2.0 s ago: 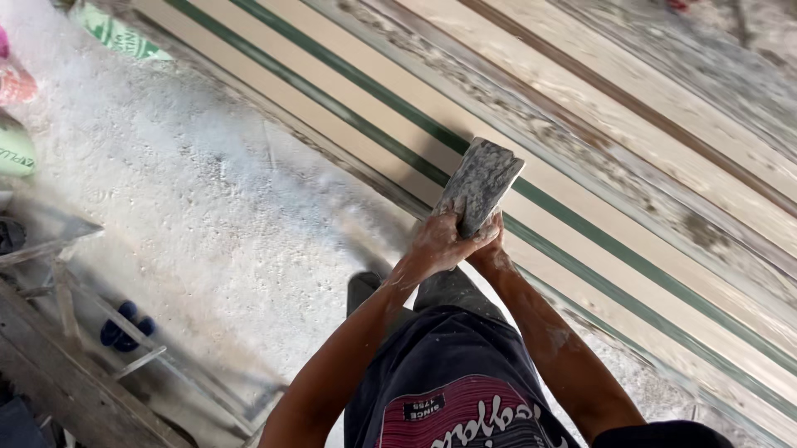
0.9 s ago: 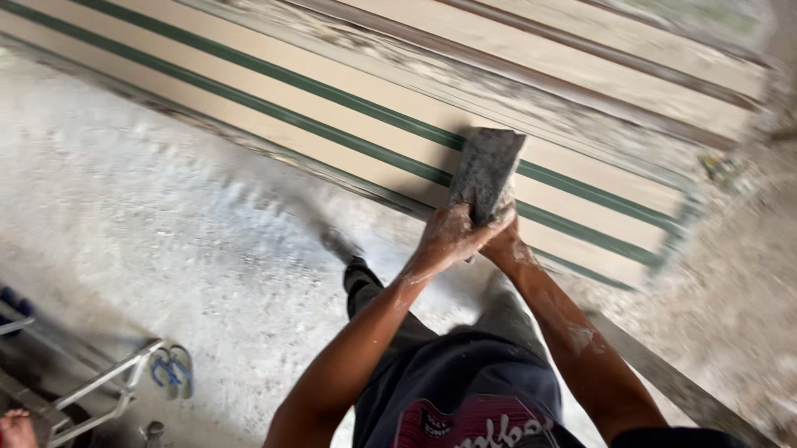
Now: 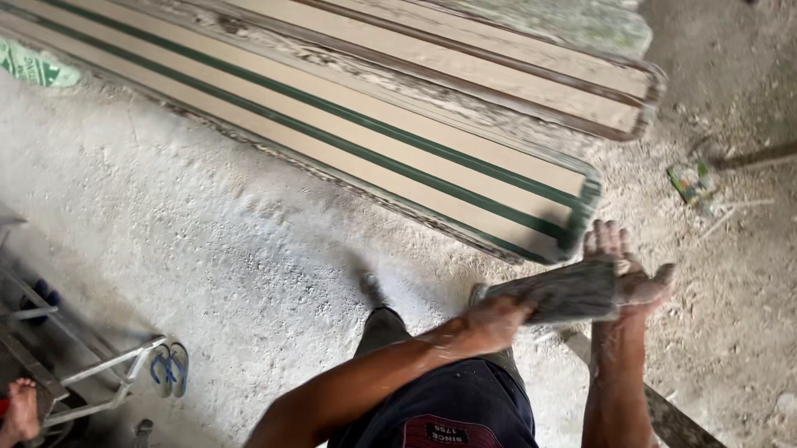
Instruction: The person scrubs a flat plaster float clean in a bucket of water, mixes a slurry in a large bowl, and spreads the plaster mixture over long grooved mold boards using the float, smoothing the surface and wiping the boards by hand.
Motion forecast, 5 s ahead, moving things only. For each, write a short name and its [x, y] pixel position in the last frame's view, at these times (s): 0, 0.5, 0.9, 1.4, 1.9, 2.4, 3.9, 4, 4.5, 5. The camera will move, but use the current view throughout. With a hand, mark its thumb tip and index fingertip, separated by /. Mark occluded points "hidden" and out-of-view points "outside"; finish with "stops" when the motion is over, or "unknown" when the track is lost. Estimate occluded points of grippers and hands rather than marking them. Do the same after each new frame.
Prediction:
flat dark rectangular plaster float: [554, 294] [315, 191] [216, 89] [283, 151] [298, 182] [257, 176] [195, 159] [179, 140] [124, 48] [142, 57]
left hand: [517, 316]/[536, 294] [294, 211]/[312, 205] [225, 130]/[232, 118] [264, 169]/[269, 151] [274, 196]/[289, 175] [234, 192]/[245, 171] [176, 181]/[188, 155] [167, 165]/[177, 144] [136, 73]/[128, 61] [151, 68]/[170, 77]
right hand: [683, 266]/[622, 226] [325, 186]/[327, 144] [234, 125]/[226, 69] [281, 178]/[290, 147] [300, 201]/[310, 182] [257, 205]/[266, 180] [198, 184]/[198, 160] [181, 155]/[177, 134] [126, 44]/[126, 40] [121, 57]/[139, 56]

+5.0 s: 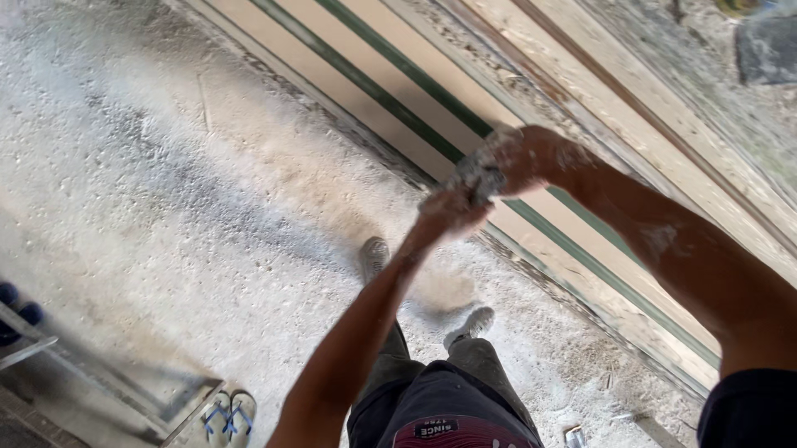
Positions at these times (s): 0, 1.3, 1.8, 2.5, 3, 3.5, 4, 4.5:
flat dark rectangular plaster float: [476, 177] [668, 371] [429, 211] [418, 199] [357, 107] [296, 47] [439, 148] [614, 277]
left hand: [494, 203]/[484, 199] [623, 388]/[658, 368] [406, 239]/[430, 220] [394, 222]/[414, 191] [370, 155]/[354, 122] [313, 94]/[293, 63] [460, 184]/[448, 172] [650, 314]/[620, 284]
right hand: [478, 191]/[479, 179] [696, 410]/[697, 393] [426, 249]/[441, 219] [415, 243]/[425, 212] [389, 105]/[381, 93] [317, 50]/[299, 40] [462, 149]/[458, 137] [634, 288]/[624, 272]

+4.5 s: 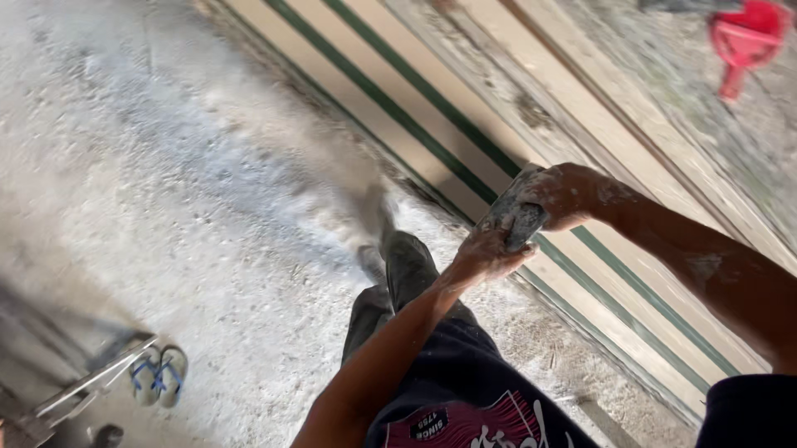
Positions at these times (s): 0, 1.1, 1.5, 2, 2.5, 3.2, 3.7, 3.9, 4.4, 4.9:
flat dark rectangular plaster float: [513, 213] [542, 310] [494, 288] [468, 199] [497, 200] [680, 378] outside outside [602, 359] [261, 238]
left hand: [540, 247]/[523, 224] [510, 326]/[538, 309] [461, 297]/[491, 282] [473, 237]/[459, 208] [519, 240]/[502, 219] [703, 420]/[670, 410] outside outside [565, 385]/[559, 364] [274, 290]/[289, 275]
right hand: [529, 223]/[524, 209] [534, 359]/[543, 321] [495, 332]/[503, 297] [503, 195]/[492, 175] [524, 200]/[521, 197] [722, 384]/[703, 371] outside outside [684, 311]/[642, 305] [450, 245]/[422, 291]

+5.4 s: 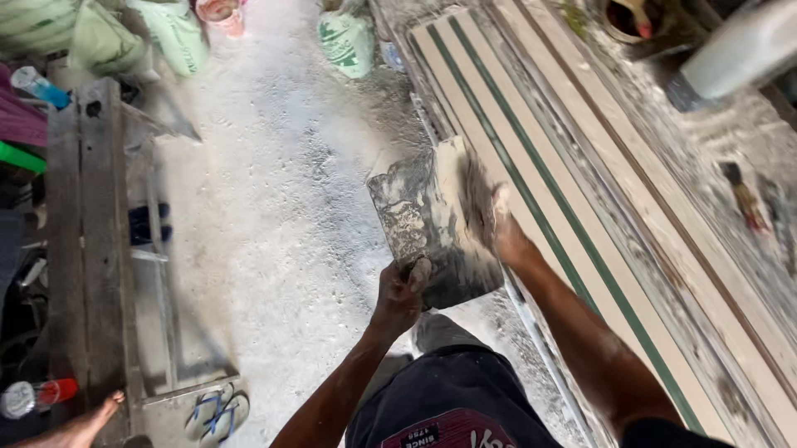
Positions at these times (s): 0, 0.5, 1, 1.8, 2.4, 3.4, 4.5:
flat dark rectangular plaster float: [433, 224] [306, 44] outside outside outside outside outside
left hand: [430, 264]/[432, 266] [292, 108]/[313, 109] outside/[280, 2] outside outside outside [372, 10]/[363, 15]
right hand: [501, 177]/[473, 162] [380, 112]/[372, 94] outside/[357, 27] [343, 25]/[345, 14] [337, 76]/[364, 63] [326, 84]/[338, 90] [327, 112]/[335, 123]

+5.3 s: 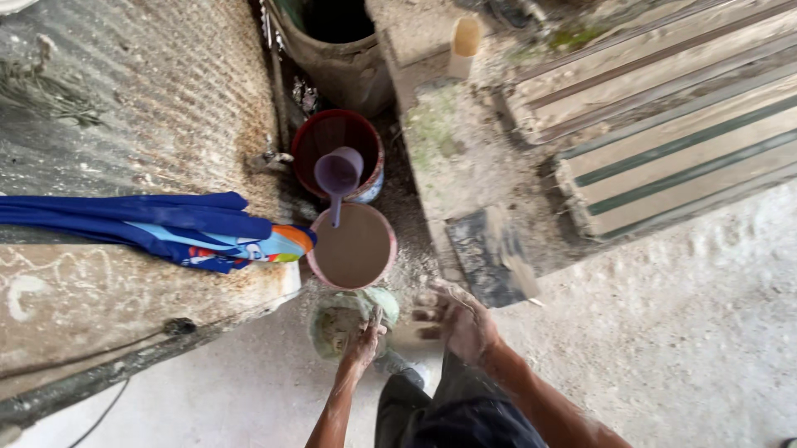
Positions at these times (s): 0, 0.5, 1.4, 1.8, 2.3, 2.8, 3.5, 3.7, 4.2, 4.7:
left hand: [381, 307]/[386, 327] [367, 279]/[374, 282] [383, 264]/[383, 262] [384, 270]/[385, 269] [381, 271]/[380, 270] [374, 263]/[374, 262] [383, 278]/[383, 278] [383, 272]/[384, 272] [384, 267]/[385, 269] [435, 282]/[419, 272]
right hand: [456, 288]/[428, 285] [363, 239]/[348, 245] [358, 256]/[367, 256] [362, 267]/[370, 265] [353, 262]/[362, 258] [346, 286]/[355, 280] [344, 253]/[355, 245] [355, 258]/[365, 256] [354, 264]/[365, 259] [364, 251]/[373, 255]

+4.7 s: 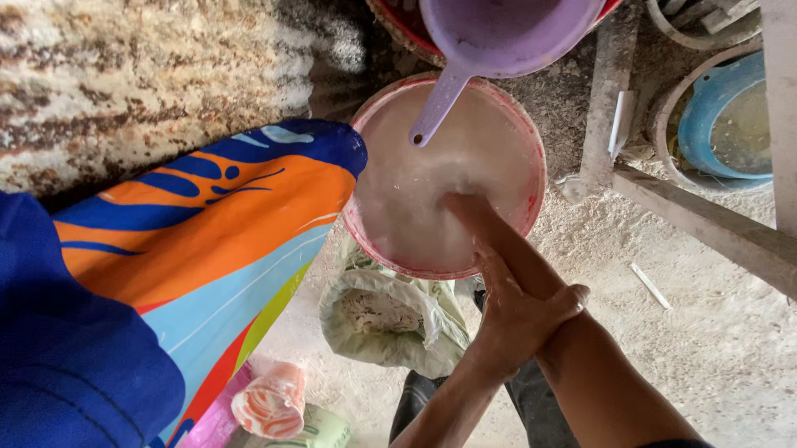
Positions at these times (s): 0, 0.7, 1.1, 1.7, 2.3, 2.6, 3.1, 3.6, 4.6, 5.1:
blue and orange patterned shirt: [162, 286] [162, 286] [11, 241] [117, 384] hidden hidden outside hidden hidden hidden
small orange and white plaster bucket: [270, 401] [270, 401] [270, 401] [270, 401] [270, 401] [270, 401] [270, 401] [270, 401] [261, 386] outside
left hand: [555, 271]/[527, 236] [446, 222]/[447, 209] [400, 261]/[405, 260] [440, 444]/[469, 409] outside outside outside outside [285, 397]/[295, 381] outside
right hand: [440, 165]/[450, 168] [432, 181]/[430, 193] [314, 238]/[320, 191] [403, 406]/[369, 392] unknown

